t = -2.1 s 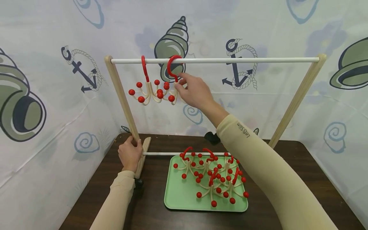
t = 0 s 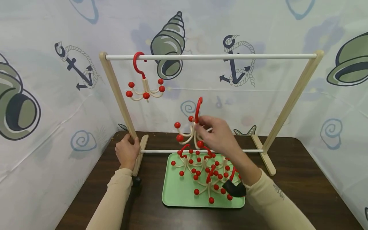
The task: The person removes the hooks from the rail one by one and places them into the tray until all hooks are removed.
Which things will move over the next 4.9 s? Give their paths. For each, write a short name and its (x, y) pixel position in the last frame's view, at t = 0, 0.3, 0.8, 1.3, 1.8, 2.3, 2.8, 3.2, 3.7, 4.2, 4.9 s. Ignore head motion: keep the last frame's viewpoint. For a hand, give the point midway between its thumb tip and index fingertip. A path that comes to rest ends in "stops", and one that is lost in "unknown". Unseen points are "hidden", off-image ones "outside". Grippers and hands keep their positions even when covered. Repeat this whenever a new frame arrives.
cream multi-prong hanger with red hook: (193, 129) (176, 171) (176, 180) (177, 176) stops
right hand: (189, 127) (171, 170) (171, 179) (173, 172) (171, 168) (171, 166) (173, 167) (174, 165) (167, 119) (146, 86) (140, 86)

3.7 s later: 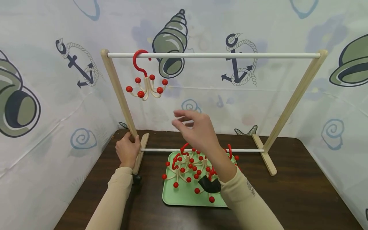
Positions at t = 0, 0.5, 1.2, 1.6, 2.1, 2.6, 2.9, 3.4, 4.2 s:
cream multi-prong hanger with red hook: (147, 82) (147, 82) (147, 83) (150, 81) (165, 74) (174, 93) (176, 135) (178, 190) (185, 192)
right hand: (169, 118) (148, 84) (142, 84) (146, 82) (159, 76) (170, 95) (171, 136) (173, 191) (180, 189)

